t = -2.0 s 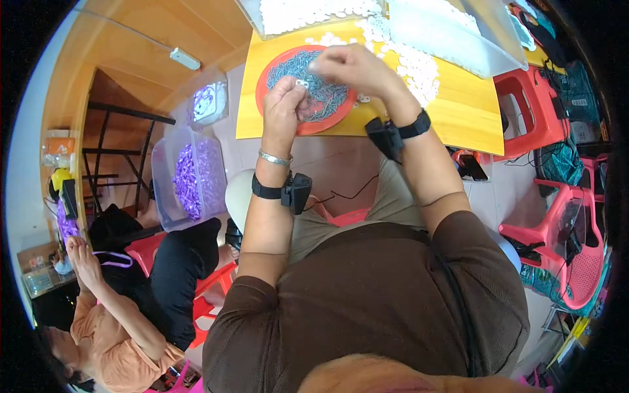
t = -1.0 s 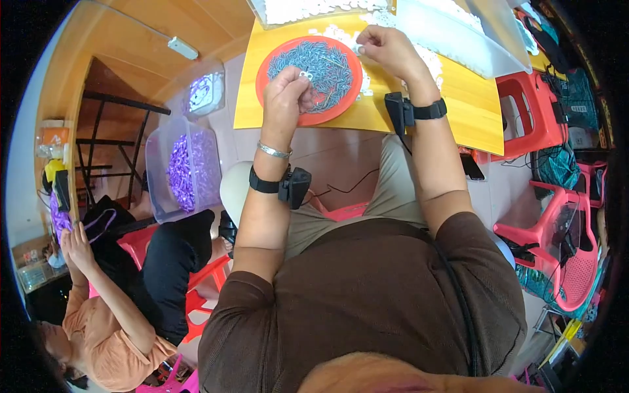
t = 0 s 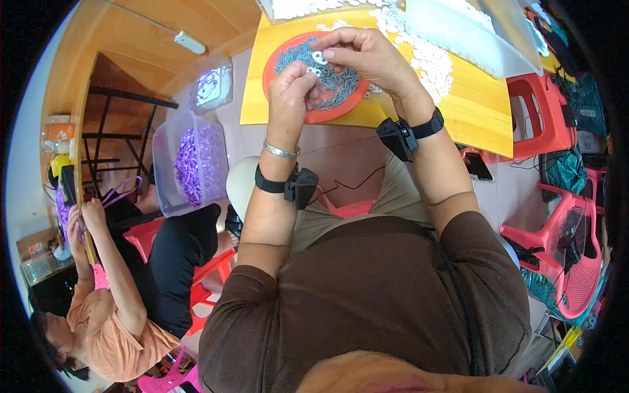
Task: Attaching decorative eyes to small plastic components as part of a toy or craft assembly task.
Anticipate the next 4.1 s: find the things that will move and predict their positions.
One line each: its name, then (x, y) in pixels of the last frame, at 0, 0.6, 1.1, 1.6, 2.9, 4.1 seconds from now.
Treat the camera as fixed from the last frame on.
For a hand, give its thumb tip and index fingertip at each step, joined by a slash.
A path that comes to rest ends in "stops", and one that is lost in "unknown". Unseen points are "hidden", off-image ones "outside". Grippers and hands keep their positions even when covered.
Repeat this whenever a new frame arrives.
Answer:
white plastic eye piece: (318, 58) (321, 63) (315, 67) (309, 66) (305, 72) hidden
left hand: (309, 73)/(315, 83) (315, 77)/(317, 88) (312, 74)/(317, 84) (304, 72)/(314, 79) (292, 72)/(308, 75) (293, 67)/(307, 76)
right hand: (325, 54)/(313, 50) (325, 58)/(317, 55) (321, 68)/(311, 58) (321, 75)/(302, 57) (305, 78)/(310, 72) (383, 31)/(383, 26)

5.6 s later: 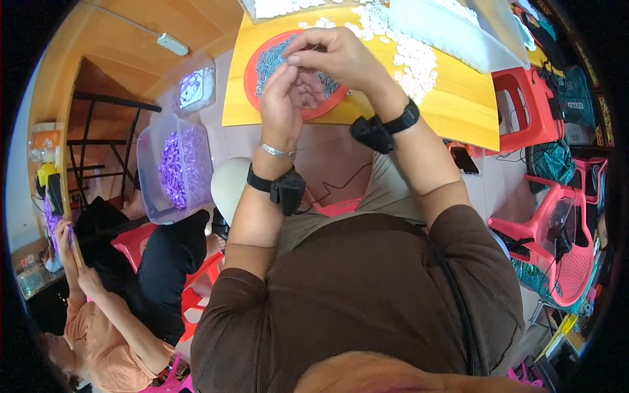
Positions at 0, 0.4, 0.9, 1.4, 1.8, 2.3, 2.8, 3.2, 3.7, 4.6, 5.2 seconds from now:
small white plastic base piece: (287, 61) (288, 67) (287, 66) (285, 69) (284, 66) (276, 67) (282, 65) (288, 68) (290, 71) (293, 73) (296, 74)
left hand: (294, 68)/(313, 70) (277, 66)/(290, 73) (280, 64)/(290, 71) (274, 65)/(284, 71) (278, 66)/(287, 73) (269, 66)/(278, 72) (278, 66)/(285, 75) (284, 68)/(291, 75) (286, 73)/(293, 79) (289, 77)/(290, 86) (293, 78)/(291, 86)
right hand: (295, 58)/(290, 55) (293, 64)/(290, 61) (294, 65)/(290, 62) (289, 71)/(286, 62) (297, 64)/(292, 60) (317, 67)/(318, 62) (310, 63)/(310, 62) (302, 67)/(303, 67) (301, 67)/(304, 67) (300, 65)/(301, 66) (304, 67)/(307, 66)

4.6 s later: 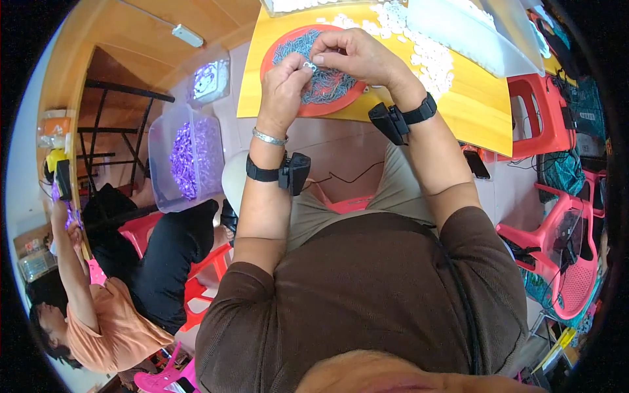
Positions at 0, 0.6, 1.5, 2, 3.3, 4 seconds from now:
small white plastic base piece: (310, 67) (312, 68) (316, 71) (307, 65) (270, 105) (283, 103)
white plastic eye piece: hidden hidden hidden hidden (398, 49) (364, 51)
left hand: (305, 70)/(307, 79) (309, 71)/(307, 80) (312, 76)/(313, 83) (304, 68)/(306, 77) (265, 108)/(275, 113) (278, 105)/(286, 111)
right hand: (317, 59)/(318, 60) (322, 62)/(325, 60) (320, 66)/(330, 65) (374, 21)/(380, 23) (401, 48)/(402, 43) (373, 52)/(364, 44)

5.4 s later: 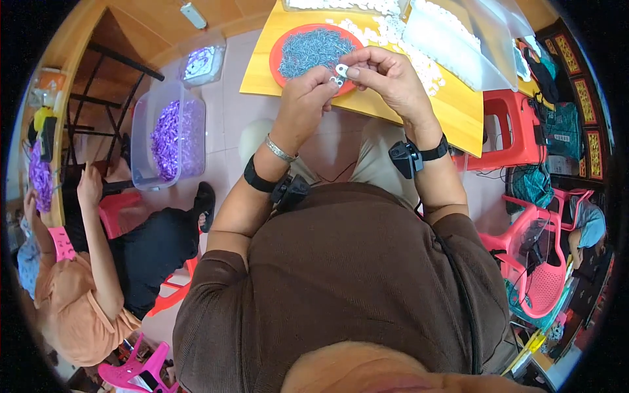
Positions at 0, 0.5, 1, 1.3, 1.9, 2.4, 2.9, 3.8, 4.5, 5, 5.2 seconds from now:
small white plastic base piece: (336, 82) (338, 83) (335, 87) (336, 86) (336, 92) (335, 90) (349, 78) hidden hidden hidden hidden
white plastic eye piece: (342, 70) (338, 76) (335, 81) (336, 82) (336, 90) (335, 88) (349, 76) hidden hidden hidden hidden
small white plastic base piece: hidden hidden hidden hidden hidden hidden hidden hidden hidden (371, 52) (357, 57)
left hand: (333, 84)/(334, 92) (333, 85)/(335, 95) (329, 81)/(337, 90) (327, 80)/(337, 89) (323, 85)/(333, 99) (323, 82)/(334, 92) (315, 86)/(325, 97) (286, 86)/(297, 93) (113, 383)/(101, 384) (116, 358)/(75, 331) (167, 122)/(167, 99)
right hand: (351, 71)/(342, 62) (343, 86)/(337, 73) (339, 93)/(335, 76) (334, 92)/(333, 76) (332, 96)/(331, 83) (329, 96)/(329, 81) (346, 85)/(349, 67) (389, 61)/(389, 57) (392, 59)/(392, 56) (379, 52)/(372, 46) (362, 59)/(351, 48)

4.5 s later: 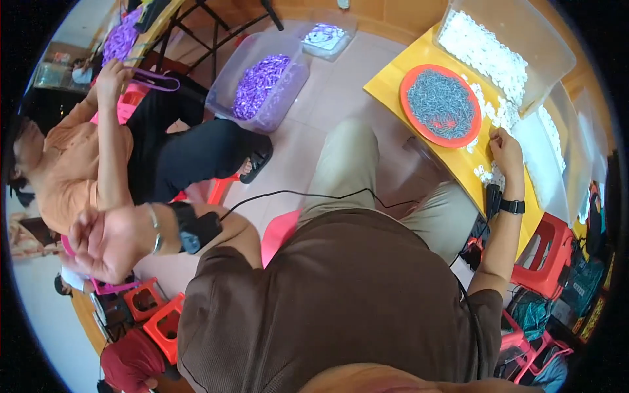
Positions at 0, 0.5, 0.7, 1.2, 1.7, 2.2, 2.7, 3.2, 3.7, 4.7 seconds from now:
small white plastic base piece: hidden (487, 129) (479, 128) (450, 141) (422, 148) (407, 133) (397, 131) (391, 122) (396, 132) (397, 136)
left hand: (78, 263)/(63, 256) (108, 249)/(78, 194) (318, 73)/(324, 53) (444, 142)/(445, 151) (421, 151)/(418, 157) (406, 135)/(403, 144) (396, 131)/(394, 141) (389, 122)/(389, 129) (396, 131)/(394, 137) (395, 135)/(394, 142)
right hand: (493, 142)/(494, 139) (493, 133)/(491, 124) (483, 132)/(479, 118) (454, 146)/(454, 143) (433, 151)/(433, 148) (445, 114)/(447, 114) (438, 111)/(447, 117) (446, 107)/(447, 108) (443, 114)/(441, 118) (449, 111)/(448, 116)

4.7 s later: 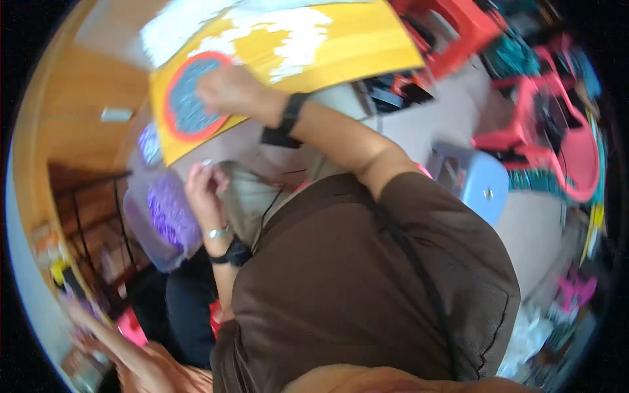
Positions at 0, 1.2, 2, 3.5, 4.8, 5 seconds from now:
small white plastic base piece: (206, 163) (209, 133) (215, 137) (212, 144) (181, 157) (172, 167)
small metal pin: hidden (215, 130) (214, 138) (211, 143) hidden hidden
left hand: (204, 166)/(211, 169) (210, 138)/(219, 144) (215, 143)/(221, 149) (212, 148)/(223, 153) (182, 160)/(192, 162) (171, 170)/(182, 172)
right hand: (203, 96)/(212, 94) (219, 126)/(221, 122) (216, 135)/(220, 128) (212, 143)/(214, 137) (237, 27)/(239, 21) (244, 23)/(245, 21)

